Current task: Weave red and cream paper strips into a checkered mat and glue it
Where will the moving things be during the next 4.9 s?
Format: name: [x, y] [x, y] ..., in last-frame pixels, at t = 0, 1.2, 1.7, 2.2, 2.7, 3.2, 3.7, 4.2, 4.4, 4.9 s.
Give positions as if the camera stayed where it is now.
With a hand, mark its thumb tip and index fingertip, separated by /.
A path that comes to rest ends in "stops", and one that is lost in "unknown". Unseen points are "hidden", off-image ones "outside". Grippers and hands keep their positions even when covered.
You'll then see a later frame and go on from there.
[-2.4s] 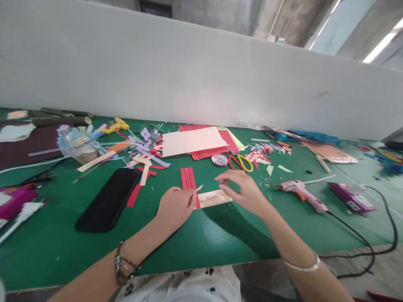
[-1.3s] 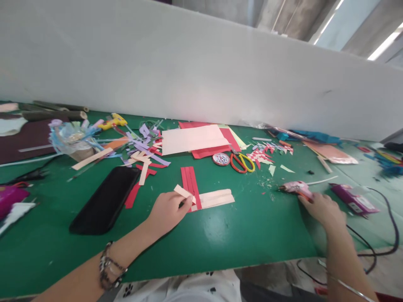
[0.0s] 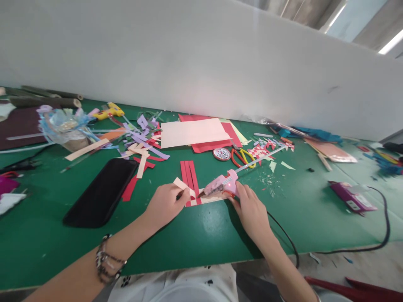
pink hot glue gun: [227, 184] [237, 183] [247, 182] [255, 181] [255, 180] [247, 180] [241, 179] [262, 180] [260, 180] [237, 180]
right hand: [230, 194]/[233, 186] [246, 192]/[245, 184] [256, 193]/[255, 184] [263, 192]/[263, 184] [258, 193]/[264, 182] [252, 192]/[255, 182] [247, 191]/[249, 181] [267, 192]/[270, 182] [264, 192]/[267, 182] [244, 190]/[246, 181]

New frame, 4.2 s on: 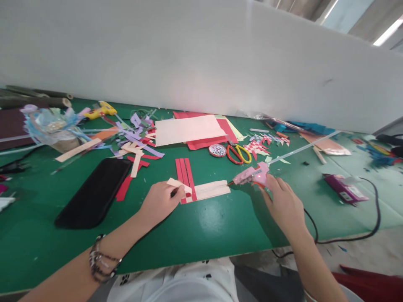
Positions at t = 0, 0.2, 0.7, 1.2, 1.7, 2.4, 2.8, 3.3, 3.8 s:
pink hot glue gun: [257, 175] [255, 175] [233, 176] [267, 177] [275, 180] stops
left hand: [182, 186]/[183, 198] [182, 186]/[183, 198] [182, 186]/[183, 199] [182, 186]/[181, 200] [183, 187]/[180, 201] [187, 199]/[186, 203] [188, 198]/[185, 202] [187, 198]/[185, 203] [193, 207]/[193, 202]
right hand: [262, 187]/[265, 177] [259, 187]/[262, 177] [240, 186]/[241, 177] [268, 188]/[274, 179] [241, 183]/[243, 170] [224, 196]/[222, 190] [221, 195]/[219, 190] [220, 195]/[218, 193] [223, 197]/[219, 196]

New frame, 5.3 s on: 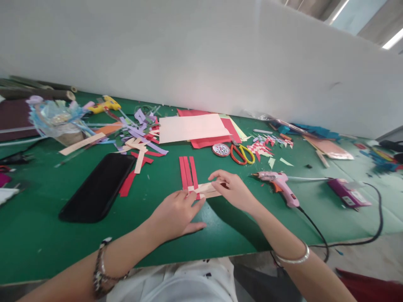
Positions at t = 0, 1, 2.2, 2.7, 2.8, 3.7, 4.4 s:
left hand: [205, 224]/[202, 200] [204, 233]/[199, 200] stops
right hand: [214, 183]/[211, 183] [223, 183]/[218, 185] [226, 184]/[219, 184] [226, 183]/[220, 184] [226, 184]/[220, 184] [228, 183]/[223, 183] [207, 199]/[196, 194]

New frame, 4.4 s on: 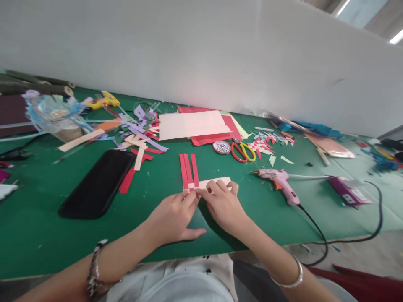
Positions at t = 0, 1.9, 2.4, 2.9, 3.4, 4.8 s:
left hand: [205, 228]/[198, 200] [195, 206]/[196, 196] [193, 199]/[198, 191] [193, 201]/[197, 194] [189, 191]/[188, 188] [185, 185]/[173, 194]

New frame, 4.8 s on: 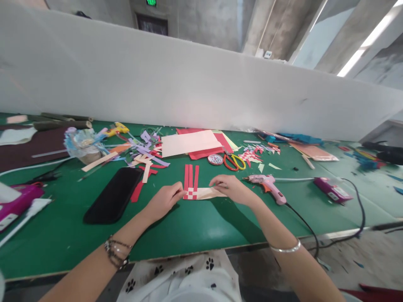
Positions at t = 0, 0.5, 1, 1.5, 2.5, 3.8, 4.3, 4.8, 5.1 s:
left hand: [186, 190]/[177, 199] [177, 180]/[174, 189] [183, 188]/[177, 192] [175, 180]/[168, 194] [167, 174]/[168, 183] [167, 178]/[166, 181] [176, 182]/[174, 187] [176, 182]/[179, 179] [202, 196]/[199, 195]
right hand: [216, 187]/[211, 189] [215, 187]/[210, 186] [213, 188]/[205, 186] [204, 186]/[201, 185] [204, 190]/[199, 190] [203, 191]/[199, 193] [204, 191]/[199, 192] [203, 188]/[199, 188] [201, 185]/[194, 179]

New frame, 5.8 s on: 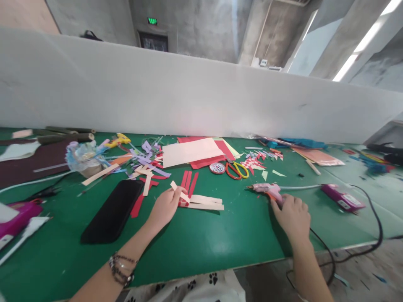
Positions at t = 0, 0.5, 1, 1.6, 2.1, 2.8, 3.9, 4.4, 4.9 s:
pink hot glue gun: [272, 191] [271, 191] [272, 178] [216, 192] [214, 191] [222, 191] [247, 191] [288, 185] [277, 188]
left hand: [181, 187]/[188, 195] [178, 187]/[182, 201] [176, 185]/[181, 196] [173, 186]/[179, 194] [172, 187]/[179, 194] [174, 186]/[180, 195] [174, 187]/[180, 195] [174, 187]/[180, 193] [176, 186]/[180, 198]
right hand: [272, 200]/[281, 198] [269, 199]/[277, 200] [261, 194]/[274, 186] [221, 206]/[225, 193] [220, 205]/[222, 193] [231, 203]/[231, 193] [256, 205]/[256, 194] [284, 197]/[290, 192] [268, 192]/[275, 186]

